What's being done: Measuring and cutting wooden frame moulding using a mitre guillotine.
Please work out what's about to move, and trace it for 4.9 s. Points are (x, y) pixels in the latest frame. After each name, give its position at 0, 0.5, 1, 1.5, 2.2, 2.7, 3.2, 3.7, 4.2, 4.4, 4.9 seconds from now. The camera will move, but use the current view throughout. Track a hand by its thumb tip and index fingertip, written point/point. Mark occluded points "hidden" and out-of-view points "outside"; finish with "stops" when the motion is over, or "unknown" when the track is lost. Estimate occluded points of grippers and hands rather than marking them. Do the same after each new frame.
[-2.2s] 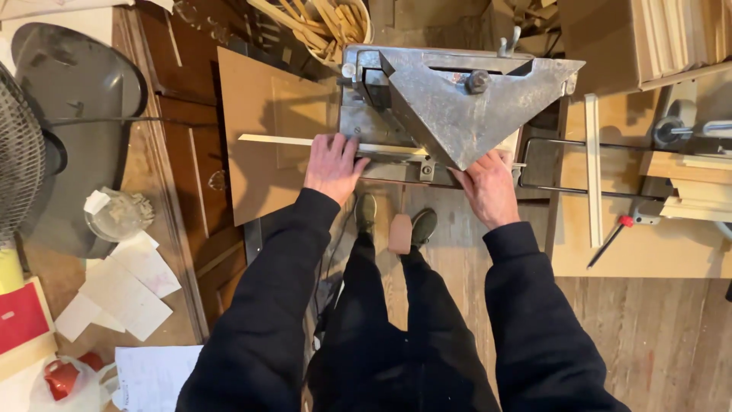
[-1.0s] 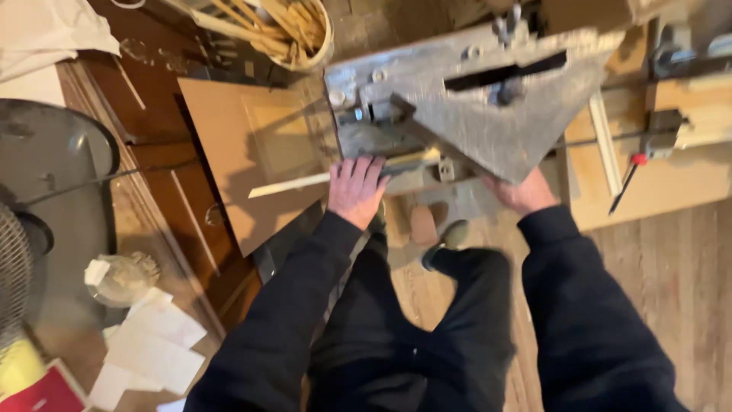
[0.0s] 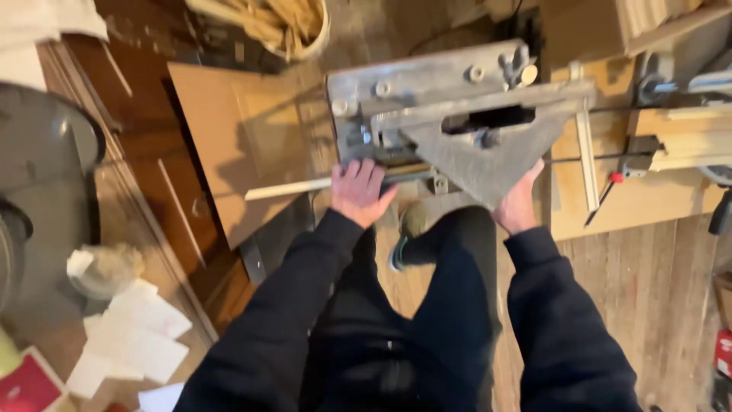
right hand: (476, 187)/(492, 159) (486, 183)/(484, 161) (473, 185)/(477, 169) (474, 181)/(472, 162) (465, 190)/(470, 175) (472, 187)/(473, 166) (479, 169)/(479, 160) (472, 152)/(475, 144) (487, 160)/(509, 144) (513, 128)/(530, 118) (541, 132)/(524, 130)

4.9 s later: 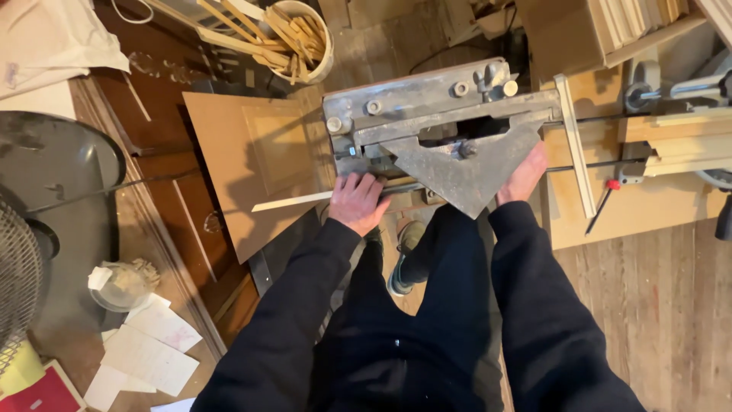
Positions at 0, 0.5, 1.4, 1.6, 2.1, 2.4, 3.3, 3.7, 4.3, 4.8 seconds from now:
right hand: (533, 136)/(517, 135) (516, 137)/(515, 133) (529, 137)/(516, 136) (515, 138)/(510, 137) (512, 137)/(508, 138) (524, 139)/(515, 146) (537, 143)/(518, 133) (529, 143)/(516, 145) (529, 133)/(522, 142) (532, 144)/(517, 142)

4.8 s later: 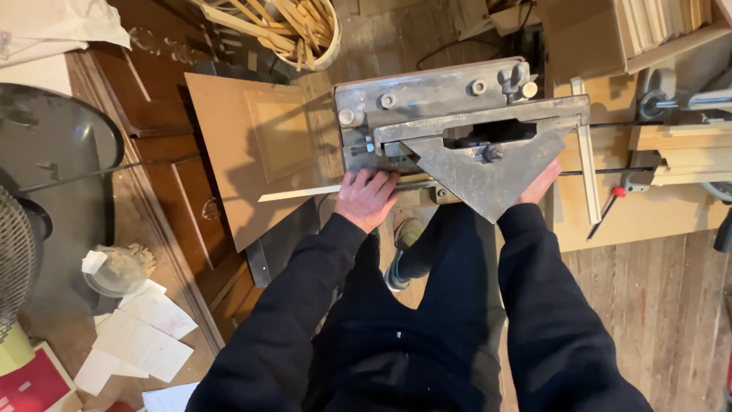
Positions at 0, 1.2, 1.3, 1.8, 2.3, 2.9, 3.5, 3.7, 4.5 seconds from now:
right hand: (543, 145)/(528, 142) (535, 134)/(528, 140) (553, 141)/(537, 133) (535, 138)/(524, 136) (548, 141)/(530, 136) (539, 131)/(530, 144) (546, 144)/(530, 142) (534, 142)/(529, 140) (521, 140)/(522, 138)

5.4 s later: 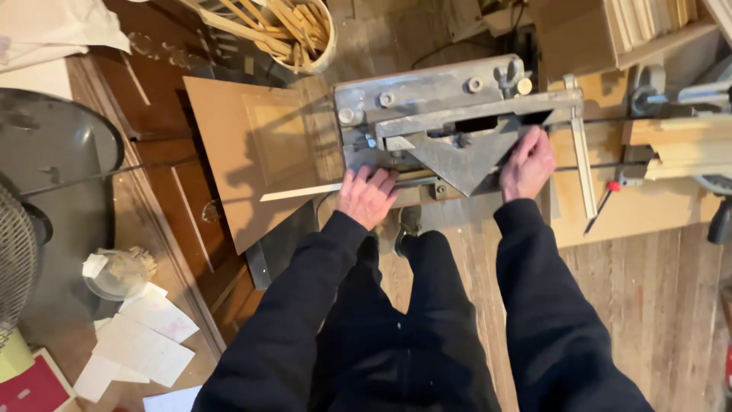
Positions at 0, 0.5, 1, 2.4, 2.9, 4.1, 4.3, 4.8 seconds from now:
pale mitred wooden moulding strip: (348, 187) (345, 188) (339, 189) (315, 349) (340, 348) (490, 340) (510, 344) (726, 303)
pale mitred wooden moulding strip: (581, 148) (581, 148) (581, 148) (581, 148) (581, 148) (680, 212) outside outside
left hand: (397, 192)/(394, 174) (396, 196)/(392, 176) (377, 188)/(386, 171) (399, 342)/(421, 329) (415, 349)/(440, 324) (518, 331)/(530, 256) (549, 334)/(565, 249) outside
right hand: (533, 130)/(521, 146) (535, 147)/(525, 143) (534, 158)/(517, 149) (491, 266)/(505, 259) (483, 290)/(494, 284) (625, 239)/(652, 221) outside outside

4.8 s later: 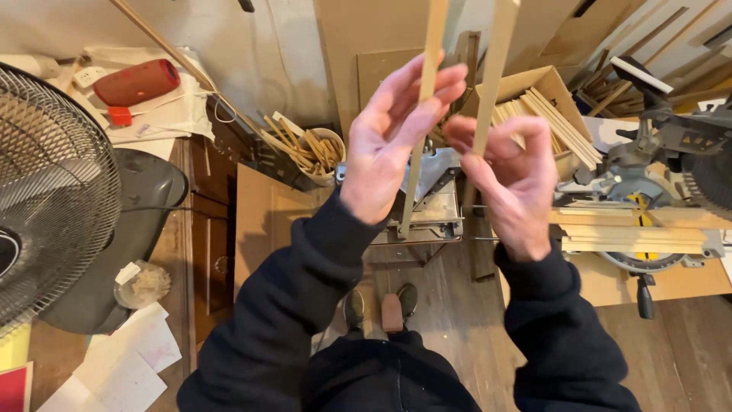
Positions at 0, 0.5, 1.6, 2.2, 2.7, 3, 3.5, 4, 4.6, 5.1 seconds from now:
pale mitred wooden moulding strip: (423, 109) (455, 119) (449, 114) (441, 131) (440, 168) (436, 159) (383, 232) (326, 239) (331, 213) (332, 221)
pale mitred wooden moulding strip: (486, 103) (475, 113) (456, 117) (448, 131) (448, 171) (446, 161) (497, 229) (521, 221) (514, 218) (514, 218)
left hand: (430, 109)/(433, 59) (453, 133)/(458, 93) (465, 89)/(480, 54) (452, 88)/(475, 47) (466, 126)/(465, 81) (453, 146)/(446, 109) (385, 242)/(390, 208) (361, 248)/(373, 221) (359, 225)/(372, 205) (373, 229)/(372, 215)
right hand: (468, 157)/(495, 135) (442, 151)/(451, 123) (429, 153)/(443, 129) (431, 189)/(445, 161) (430, 217)/(433, 188) (428, 212)/(429, 186) (493, 250)/(501, 241) (517, 234)/(529, 232) (478, 207)/(480, 204) (474, 226)/(475, 226)

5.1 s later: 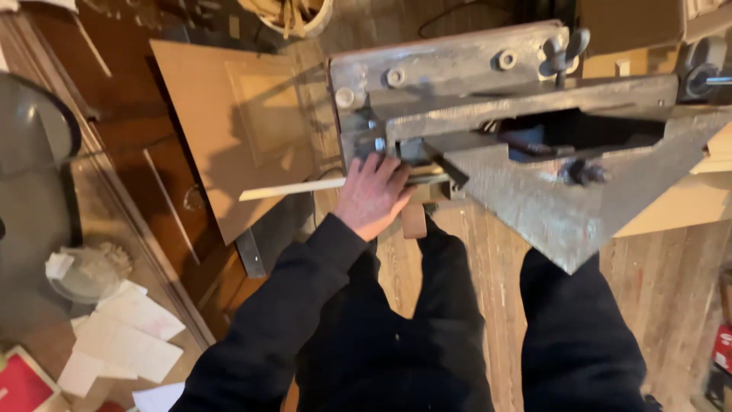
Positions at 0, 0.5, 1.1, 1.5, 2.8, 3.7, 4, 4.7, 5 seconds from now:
pale mitred wooden moulding strip: (341, 183) (346, 177) (351, 179) (353, 181) stops
left hand: (411, 194)/(408, 168) (411, 190)/(403, 179) (424, 187)/(421, 169) (420, 186)/(428, 164) (415, 187)/(427, 167) (417, 190)/(427, 170) stops
right hand: (553, 136)/(553, 131) (600, 167)/(595, 162) (609, 141)/(599, 139) (594, 122)/(581, 123) (577, 119)/(569, 125) (568, 119)/(561, 126) (577, 129)/(568, 131) (566, 128)/(569, 125) (571, 129)/(565, 129)

